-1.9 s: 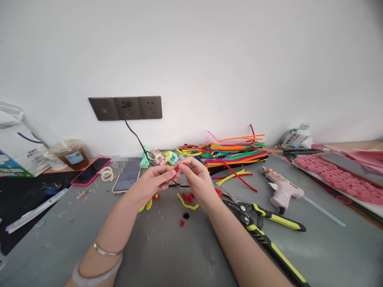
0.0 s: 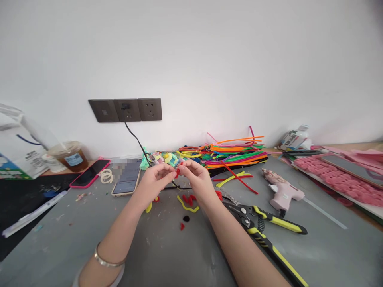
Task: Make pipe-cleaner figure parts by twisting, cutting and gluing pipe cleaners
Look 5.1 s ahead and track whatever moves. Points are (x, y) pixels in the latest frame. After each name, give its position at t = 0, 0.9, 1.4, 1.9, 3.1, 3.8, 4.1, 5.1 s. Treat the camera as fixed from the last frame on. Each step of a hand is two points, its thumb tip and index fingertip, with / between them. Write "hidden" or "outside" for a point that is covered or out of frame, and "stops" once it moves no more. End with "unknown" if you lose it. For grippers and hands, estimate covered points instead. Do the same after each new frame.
small twisted red pipe-cleaner piece: (177, 171) (179, 172) (177, 180) (178, 181) (174, 167) (177, 168) (176, 167) (179, 170)
left hand: (178, 171)/(176, 175) (182, 174)/(178, 173) (180, 178)/(177, 180) (181, 179)/(177, 181) (174, 166)/(174, 168) (176, 166)/(175, 170) (174, 165)/(173, 167) (179, 168)/(175, 171)
right hand: (180, 165)/(181, 170) (178, 167)/(179, 169) (176, 171)/(177, 169) (177, 170)/(178, 170) (177, 170)/(177, 174) (180, 168)/(179, 171) (180, 167)/(181, 169) (226, 163)/(231, 167)

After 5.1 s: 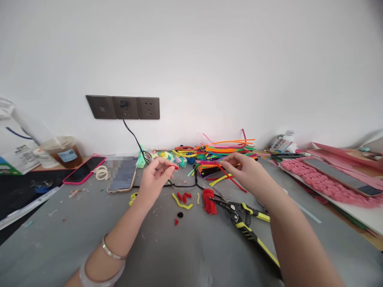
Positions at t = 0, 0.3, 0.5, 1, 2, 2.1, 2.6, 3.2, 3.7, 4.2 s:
small twisted red pipe-cleaner piece: (175, 167) (181, 172) (184, 175) (190, 181) (194, 187) (195, 188) (194, 187) (194, 190) (196, 198) (197, 220)
long red pipe cleaner: (231, 178) (228, 175) (259, 164) (221, 181) (231, 195) (234, 197) (234, 221) (237, 204) (231, 195) (223, 198)
left hand: (175, 166)/(171, 169) (181, 172)/(180, 173) (185, 176)/(181, 176) (192, 183)/(188, 183) (192, 189)/(191, 188) (194, 189)/(192, 188) (193, 188)/(189, 186) (190, 186)/(189, 189) (194, 192)/(190, 197) (196, 213)/(191, 215)
right hand: (219, 163)/(223, 167) (233, 183)/(234, 184) (235, 174)/(241, 180) (201, 177)/(202, 183) (199, 189)/(202, 191) (202, 188)/(207, 194) (202, 192)/(208, 203) (202, 192)/(202, 199) (204, 199)/(205, 206) (206, 221)/(207, 224)

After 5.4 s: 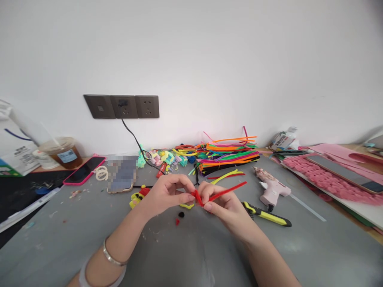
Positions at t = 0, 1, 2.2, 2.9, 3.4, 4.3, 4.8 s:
small twisted red pipe-cleaner piece: (197, 197) (182, 171) (184, 175) (182, 172) (180, 172) (177, 169) (187, 194)
long red pipe cleaner: (224, 192) (201, 171) (199, 167) (195, 170) (201, 175) (198, 173) (185, 172)
left hand: (197, 198)/(193, 195) (181, 169)/(182, 174) (184, 175)/(181, 176) (178, 171)/(179, 173) (186, 172)/(184, 172) (182, 168)/(178, 179) (191, 193)/(185, 200)
right hand: (202, 202)/(204, 207) (189, 172)/(188, 174) (187, 170)/(190, 171) (188, 170)/(188, 172) (186, 173)/(188, 181) (189, 174)/(190, 171) (186, 185)/(186, 184)

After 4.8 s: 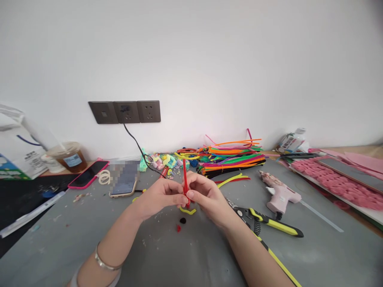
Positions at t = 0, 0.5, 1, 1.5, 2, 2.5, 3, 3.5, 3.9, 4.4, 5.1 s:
small twisted red pipe-cleaner piece: (187, 199) (185, 183) (186, 180) (186, 179) (184, 175) (181, 174) (184, 179) (186, 194) (187, 188) (186, 183) (183, 176)
long red pipe cleaner: (185, 177) (199, 173) (201, 172) (201, 172) (204, 183) (200, 190) (199, 177) (188, 181) (194, 178) (193, 175) (195, 183)
left hand: (191, 199)/(185, 206) (188, 184)/(186, 187) (184, 182)/(185, 186) (183, 180)/(187, 184) (185, 175)/(184, 180) (187, 175)/(186, 185) (187, 180)/(183, 192) (188, 195)/(184, 203) (189, 192)/(186, 196) (187, 186)/(183, 194) (186, 176)/(185, 184)
right hand: (186, 191)/(186, 189) (189, 180)/(190, 179) (190, 177)/(191, 177) (192, 176)/(190, 176) (190, 179)/(193, 181) (189, 182)/(185, 185) (192, 181)/(191, 185) (186, 193)/(187, 193) (187, 184)/(190, 188) (190, 178)/(191, 184) (191, 180)/(194, 188)

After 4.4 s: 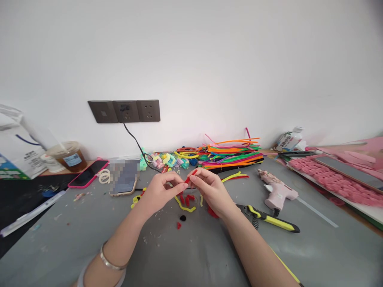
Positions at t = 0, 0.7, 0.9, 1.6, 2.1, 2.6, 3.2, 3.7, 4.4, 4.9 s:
small twisted red pipe-cleaner piece: (187, 182) (184, 175) (185, 174) (186, 179) (189, 190) (187, 179) stops
long red pipe cleaner: (193, 173) (196, 181) (193, 187) (191, 182) (191, 184) (191, 177) hidden hidden hidden hidden
long red pipe cleaner: (231, 179) (231, 179) (231, 179) (231, 179) (231, 179) (231, 179) (231, 179) (231, 179) (229, 179) (245, 177)
V-shaped yellow pipe cleaner: (231, 176) (231, 176) (231, 176) (231, 176) (231, 176) (231, 176) (231, 176) (231, 176) (231, 176) (252, 181)
left hand: (187, 184)/(183, 193) (186, 174)/(185, 183) (189, 176)/(187, 185) (190, 181)/(185, 193) (192, 190)/(188, 198) (187, 181)/(185, 185) (185, 179)/(187, 177) (183, 179)/(185, 182) stops
right hand: (190, 176)/(191, 182) (191, 178)/(194, 186) (191, 180)/(192, 190) (189, 183)/(191, 182) (189, 186)/(189, 188) (190, 178)/(190, 180) (189, 178)/(191, 181) (189, 180)/(190, 183) (243, 177)/(239, 179) (256, 166)/(257, 170)

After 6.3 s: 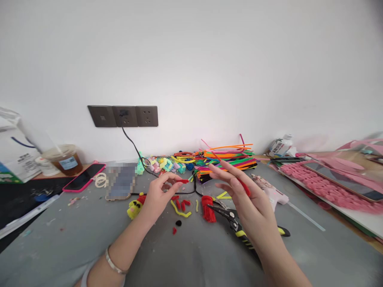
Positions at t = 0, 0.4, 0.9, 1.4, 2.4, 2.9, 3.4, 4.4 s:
small twisted red pipe-cleaner piece: (183, 181) (171, 179) (173, 172) (173, 174) (175, 171) (174, 172) (173, 174) (170, 171)
long red pipe cleaner: (233, 172) (191, 169) (192, 197) (189, 197) (197, 169) (199, 172) (199, 174) (198, 167)
left hand: (181, 181)/(181, 183) (180, 180)/(179, 181) (172, 174)/(172, 173) (171, 173)/(170, 175) (173, 174)/(171, 173) (173, 174)/(170, 171) (173, 175)/(170, 173) (169, 170)/(167, 170)
right hand: (233, 177)/(221, 163) (212, 152)/(200, 164) (178, 170)/(182, 185) (178, 170)/(176, 182) (182, 167)/(182, 170) (179, 169)/(182, 172) (179, 170)/(181, 175) (193, 162)/(187, 157)

